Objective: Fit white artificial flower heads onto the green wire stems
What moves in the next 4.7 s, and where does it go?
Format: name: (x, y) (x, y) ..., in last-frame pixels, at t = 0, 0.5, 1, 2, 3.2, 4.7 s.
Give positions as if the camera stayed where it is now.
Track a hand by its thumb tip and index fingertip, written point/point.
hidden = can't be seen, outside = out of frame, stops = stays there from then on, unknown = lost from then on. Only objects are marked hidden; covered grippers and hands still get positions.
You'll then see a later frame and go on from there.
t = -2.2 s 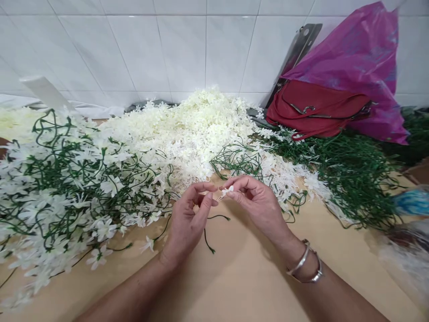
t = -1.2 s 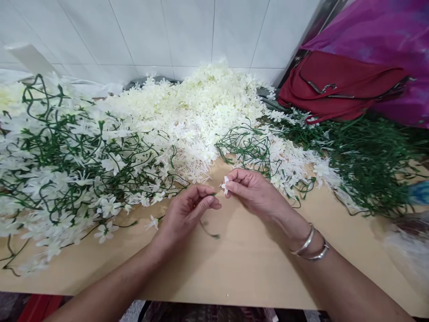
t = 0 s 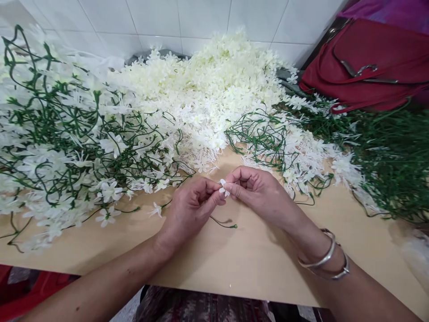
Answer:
green wire stem: (213, 217) (214, 219) (211, 214) (210, 220) (203, 215) (197, 215)
white artificial flower head: (223, 187) (223, 188) (227, 186) (225, 182) (221, 174) (230, 206)
left hand: (224, 191)/(221, 195) (223, 190)/(221, 193) (224, 190)/(221, 190) (219, 185)/(219, 189) (213, 179)/(212, 179) (213, 156)/(214, 156)
right hand: (221, 184)/(227, 189) (219, 184)/(225, 189) (225, 185)/(229, 186) (229, 177)/(223, 175) (239, 166)/(243, 167) (237, 167)/(234, 168)

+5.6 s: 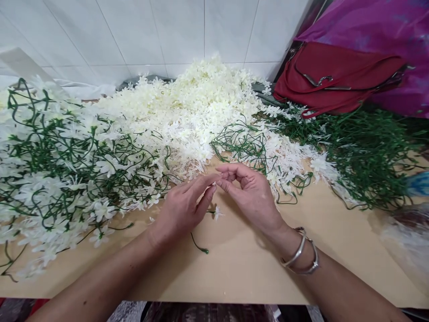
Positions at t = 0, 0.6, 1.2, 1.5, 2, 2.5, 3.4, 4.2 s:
green wire stem: (192, 235) (196, 229) (196, 224) (196, 227) (197, 230) (196, 229) (197, 234) hidden
white artificial flower head: (217, 212) (217, 212) (229, 221) (227, 234) (230, 235) (223, 234) (220, 239) hidden
white artificial flower head: (215, 183) (228, 170) (216, 191) (211, 197) (206, 201) (206, 197) (207, 201) hidden
left hand: (212, 188)/(220, 179) (202, 253)/(203, 257) (202, 198)/(202, 199) (205, 199)/(203, 203) (204, 199)/(202, 205) (202, 199)/(202, 201) (203, 202)/(203, 207) (144, 174)/(118, 138)
right hand: (218, 178)/(218, 170) (225, 168)/(233, 172) (211, 187)/(214, 191) (206, 193)/(210, 197) (203, 196)/(207, 200) (204, 192)/(201, 187) (200, 200)/(208, 202) (209, 193)/(207, 194)

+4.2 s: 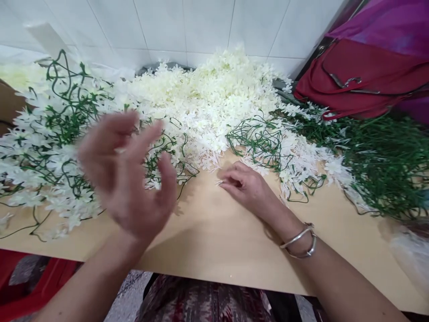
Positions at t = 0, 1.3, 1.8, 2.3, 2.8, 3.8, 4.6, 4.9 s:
white artificial flower head: hidden (226, 168) (227, 170) (234, 169) (256, 156) (246, 161) (244, 165) (232, 170)
left hand: (171, 154)/(160, 112) (226, 165)/(219, 165) (226, 172)/(229, 168) (230, 174)/(228, 172) (226, 184)/(234, 183) (207, 140)/(208, 145) (229, 158)/(221, 160) (230, 165)/(229, 159)
right hand: (222, 182)/(220, 183) (237, 169)/(239, 170) (234, 170)/(230, 171) (236, 169)/(236, 169) (254, 155)/(260, 157) (246, 160)/(246, 163) (244, 165)/(245, 166) (237, 171)/(231, 173)

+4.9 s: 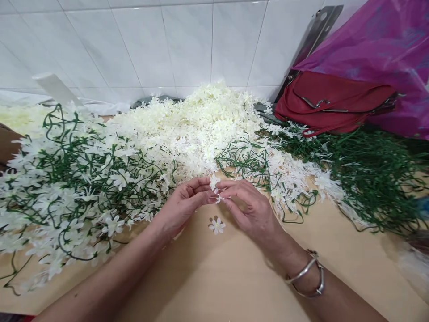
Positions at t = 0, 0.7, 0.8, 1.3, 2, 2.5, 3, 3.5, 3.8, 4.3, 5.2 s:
white artificial flower head: (219, 197) (236, 183) (230, 188) (226, 189) (262, 170) (254, 173) (246, 176) (233, 188) (219, 207) (215, 206) (210, 212)
green wire stem: hidden hidden hidden hidden hidden hidden (192, 139) (201, 231) (200, 237) (199, 237) (203, 237)
white artificial flower head: (214, 182) (216, 207) stops
left hand: (217, 192)/(216, 184) (205, 183)/(215, 181) (209, 182)/(215, 176) (219, 188)/(218, 181) (218, 188)/(228, 181) (227, 152)/(229, 155) (207, 141)/(206, 142) (205, 201)/(207, 207) (205, 209)/(207, 212) (206, 211)/(206, 217) (207, 211)/(206, 217)
right hand: (225, 197)/(218, 200) (236, 182)/(238, 183) (228, 189)/(231, 189) (226, 190)/(227, 189) (256, 170)/(258, 172) (255, 171)/(254, 174) (246, 175)/(247, 177) (230, 186)/(231, 190) (217, 205)/(218, 207) (212, 207)/(215, 208) (207, 208)/(211, 212)

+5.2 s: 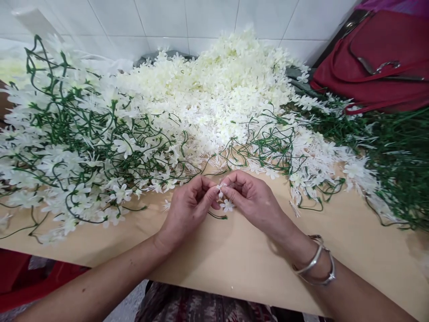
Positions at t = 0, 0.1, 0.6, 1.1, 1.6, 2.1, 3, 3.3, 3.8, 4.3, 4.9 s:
white artificial flower head: (221, 190) (221, 190) (224, 189) (224, 190) (217, 182) (239, 222) stops
green wire stem: (210, 213) (210, 211) (212, 209) (211, 214) (204, 210) (205, 228) stops
white artificial flower head: (227, 205) (227, 205) (227, 205) (227, 205) (227, 205) (225, 183) (209, 162) (220, 168) (228, 173) (229, 177) (251, 162)
left hand: (219, 188)/(216, 194) (219, 186)/(216, 193) (220, 187)/(218, 194) (219, 190)/(219, 196) (213, 184)/(211, 190) (225, 197)/(229, 196) (212, 162)/(209, 158) (223, 167)/(220, 165) (231, 173)/(229, 171) (231, 179)/(233, 173) (233, 257)/(244, 249)
right hand: (219, 186)/(222, 190) (219, 185)/(223, 188) (221, 187)/(226, 187) (221, 187)/(226, 190) (225, 191)/(230, 182) (250, 169)/(251, 171) (223, 170)/(222, 179) (251, 155)/(248, 153) (237, 172)/(237, 180) (235, 175)/(240, 173) (252, 160)/(256, 162)

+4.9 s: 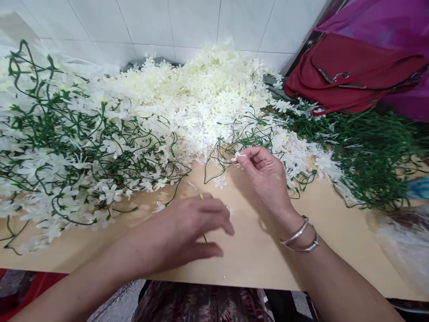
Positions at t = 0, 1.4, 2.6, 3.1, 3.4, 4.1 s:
white artificial flower head: (228, 212) (221, 225) (221, 220) (224, 221) (222, 221) hidden
green wire stem: (205, 239) (200, 217) (200, 214) (201, 214) (198, 214) hidden
white artificial flower head: (237, 158) (217, 189) (214, 184) (214, 190) (213, 189) hidden
left hand: (224, 245)/(233, 236) (210, 191)/(208, 194) (207, 186)/(208, 192) stops
right hand: (237, 156)/(240, 158) (212, 188)/(217, 190) (210, 185)/(211, 179) (210, 185)/(214, 187) (208, 184)/(213, 186) (218, 175)/(219, 176)

